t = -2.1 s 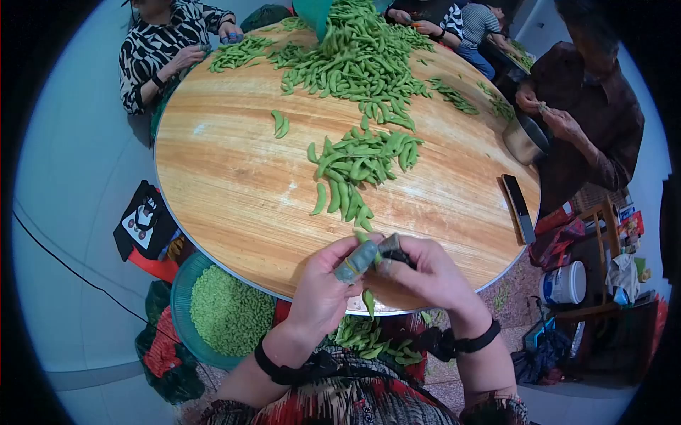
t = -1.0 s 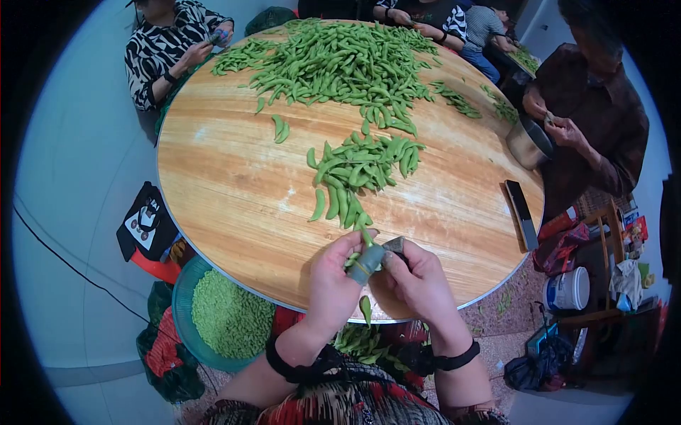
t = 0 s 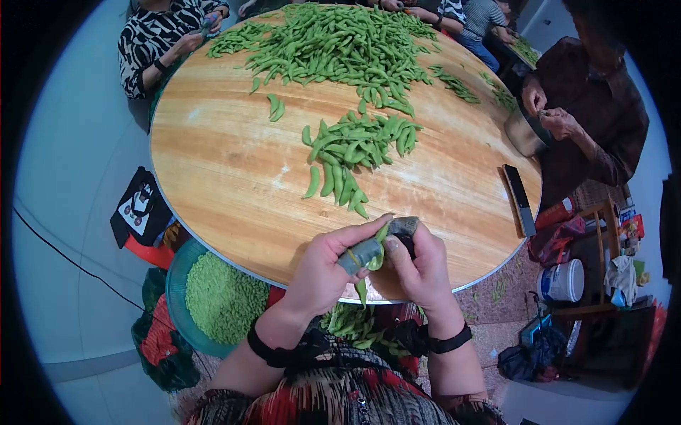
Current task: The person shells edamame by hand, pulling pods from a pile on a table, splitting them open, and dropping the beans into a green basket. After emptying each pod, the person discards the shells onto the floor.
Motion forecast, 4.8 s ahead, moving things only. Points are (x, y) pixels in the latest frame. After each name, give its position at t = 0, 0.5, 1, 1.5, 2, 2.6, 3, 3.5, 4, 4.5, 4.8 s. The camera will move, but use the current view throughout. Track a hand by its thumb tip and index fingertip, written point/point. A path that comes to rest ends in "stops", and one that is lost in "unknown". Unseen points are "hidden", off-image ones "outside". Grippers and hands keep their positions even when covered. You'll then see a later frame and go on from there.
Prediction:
green edamame pod: (379, 244) (381, 253) (381, 235) (374, 263) (364, 272) hidden hidden hidden hidden hidden hidden
green edamame pod: hidden hidden hidden hidden hidden (352, 197) (369, 207) (365, 264) (361, 258) hidden hidden
green edamame pod: hidden hidden hidden hidden hidden hidden (361, 219) (361, 219) (361, 219) (359, 217) (356, 244)
handful of shelled beans: hidden hidden hidden hidden (341, 259) (344, 275) (343, 272) (331, 262) (345, 265) hidden hidden
left hand: (372, 260)/(384, 218) (374, 257)/(385, 224) (368, 235)/(380, 214) (360, 263)/(367, 234) (369, 258)/(371, 244) (371, 281)/(380, 269) (376, 282)/(382, 265) (362, 254)/(364, 247) (376, 267)/(372, 255) (365, 303)/(377, 288) (355, 263)/(357, 238)
right hand: (385, 242)/(387, 239) (385, 249)/(387, 244) (392, 221)/(394, 229) (396, 255)/(389, 275) (381, 255)/(382, 270) (372, 200)/(373, 189) (386, 214)/(395, 208) (386, 270)/(377, 284) (383, 267)/(375, 263) (366, 227)/(376, 220) (368, 248)/(369, 256)

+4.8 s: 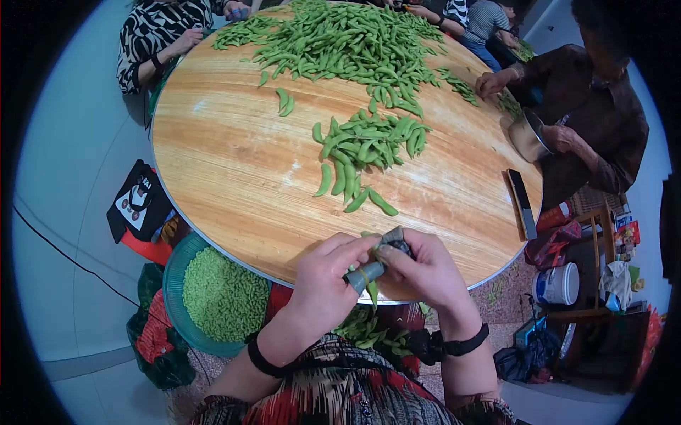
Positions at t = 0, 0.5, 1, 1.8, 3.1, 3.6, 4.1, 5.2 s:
green edamame pod: (372, 244) (382, 256) (383, 250) (386, 278) (382, 248) hidden hidden hidden
green edamame pod: (383, 202) (383, 202) (383, 202) (383, 202) (383, 202) (383, 204) (375, 245) (392, 266)
left hand: (369, 264)/(372, 239) (373, 262)/(380, 245) (390, 268)/(387, 249) (385, 278)/(389, 240) (381, 264)/(377, 249) (391, 285)/(400, 271) (376, 246)/(377, 239) (385, 265)/(396, 226)
right hand: (383, 249)/(384, 257) (404, 269)/(395, 288) (399, 261)/(391, 272) (399, 271)/(397, 266) (396, 263)/(390, 270) (402, 220)/(409, 216) (404, 268)/(395, 285) (407, 246)/(403, 264)

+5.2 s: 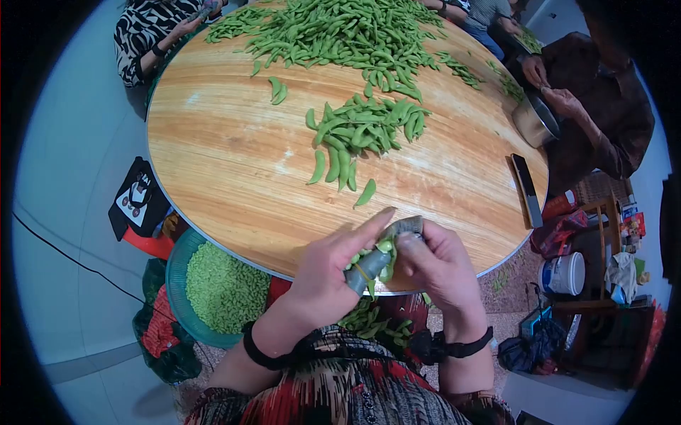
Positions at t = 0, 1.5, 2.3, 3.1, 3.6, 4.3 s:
green edamame pod: (365, 193) (375, 252) (380, 244) (356, 301) hidden hidden
green edamame pod: (344, 168) (344, 168) (344, 168) (344, 168) (345, 169) (380, 228)
handful of shelled beans: (356, 258) hidden (352, 252) (217, 243) hidden hidden
left hand: (380, 254)/(390, 212) (370, 249)/(378, 244) (375, 248)/(376, 227) (217, 238)/(221, 226) (178, 257)/(174, 236) (375, 223)/(379, 220)
right hand: (403, 234)/(398, 253) (395, 256)/(392, 277) (397, 245)/(392, 246) (371, 298)/(371, 291) (357, 183)/(373, 183) (403, 242)/(398, 259)

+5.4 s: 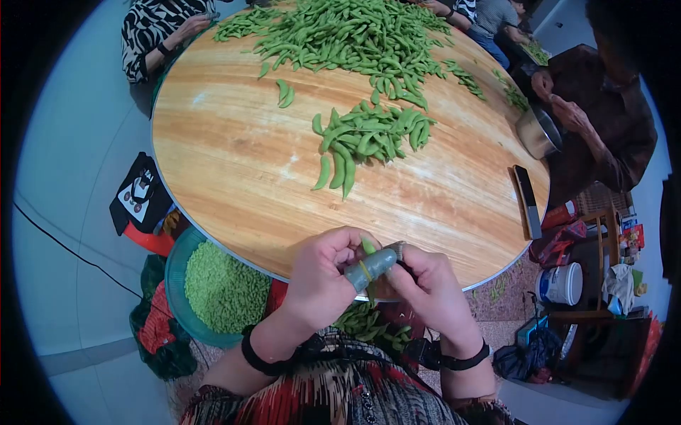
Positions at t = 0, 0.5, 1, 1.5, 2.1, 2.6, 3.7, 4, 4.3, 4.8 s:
green edamame pod: (368, 248) (328, 225) (381, 293) hidden hidden hidden hidden hidden hidden hidden
green edamame pod: hidden hidden hidden (336, 222) (366, 255) (368, 234) (382, 259) hidden hidden hidden
long green edamame pod: hidden hidden hidden (368, 192) (368, 192) (368, 192) (368, 192) (368, 192) (363, 206) (360, 237)
green edamame pod: hidden hidden hidden (401, 186) (401, 186) (401, 186) (401, 186) (401, 186) (397, 173) (389, 170)
left hand: (380, 263)/(379, 252) (321, 231)/(334, 215) (371, 294)/(393, 278) (336, 238)/(340, 213) (354, 246)/(365, 239) (368, 259)/(379, 237) (364, 261)/(384, 243) (330, 237)/(333, 227) (329, 232)/(339, 220) (351, 231)/(358, 223)
right hand: (386, 265)/(382, 278) (350, 187)/(358, 188) (357, 177)/(353, 169) (354, 236)/(362, 234) (382, 265)/(375, 279) (387, 254)/(388, 267) (393, 236)/(393, 246) (391, 241)/(397, 236) (385, 216)/(399, 210) (392, 257)/(387, 281)

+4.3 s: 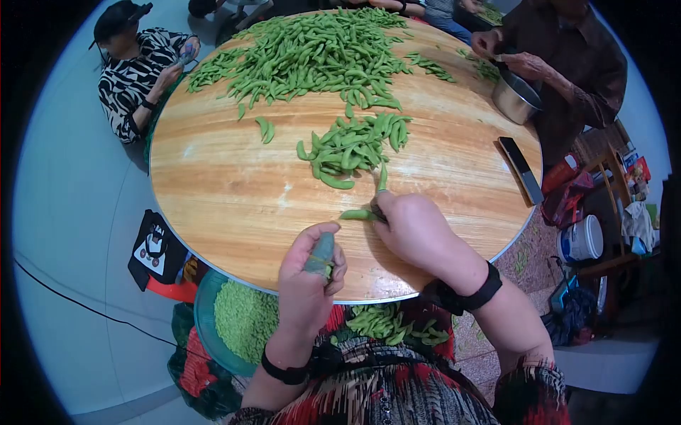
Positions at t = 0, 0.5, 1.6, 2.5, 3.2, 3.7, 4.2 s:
long green edamame pod: (359, 216) (359, 245) (357, 235) (367, 240) (361, 251) (371, 235) (356, 237)
left hand: (327, 247)/(335, 234) (346, 241)/(352, 233) (379, 246)/(366, 228) (370, 255)/(367, 225) (340, 235)/(356, 233) (346, 246)/(352, 219) (363, 275)/(363, 242)
right hand: (380, 220)/(392, 211) (389, 257)/(390, 279) (384, 250)/(390, 257) (403, 217)/(402, 213) (367, 272)/(386, 271) (377, 261)/(380, 254) (382, 264)/(379, 283)

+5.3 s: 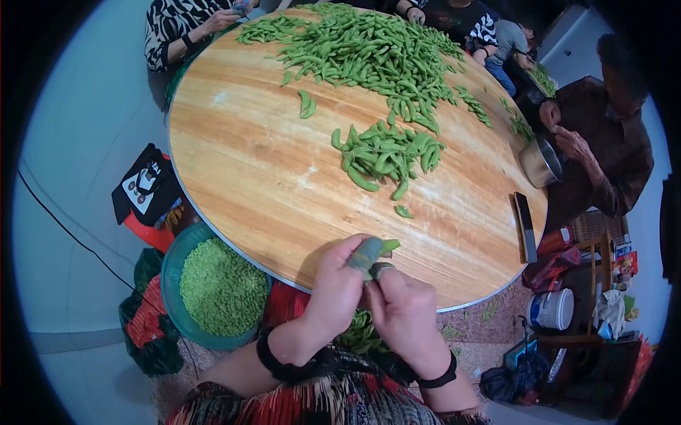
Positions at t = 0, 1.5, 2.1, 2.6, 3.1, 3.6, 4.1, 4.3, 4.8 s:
long green edamame pod: (387, 248) (380, 244) (378, 244) (362, 232) (392, 267) hidden hidden hidden hidden
curved green edamame pod: (362, 181) (362, 181) (362, 181) (362, 181) (385, 212) (402, 254) (393, 256) (393, 247) (395, 240)
handful of shelled beans: hidden hidden hidden hidden (349, 275) (362, 268) (376, 262) (382, 259) (379, 256)
left hand: (373, 248)/(384, 248) (367, 256)/(367, 233) (370, 244)/(373, 233) (363, 241)/(371, 229) (377, 270)/(382, 250) (383, 260)/(399, 250) (396, 265)/(397, 253) (409, 275)/(410, 255) (391, 260)/(401, 220)
right hand: (371, 281)/(378, 280) (390, 268)/(388, 284) (386, 255)/(381, 272) (386, 246)/(387, 249) (395, 228)/(407, 224) (415, 275)/(406, 276) (407, 278)/(400, 294) (407, 276)/(404, 293) (423, 248)/(424, 253)

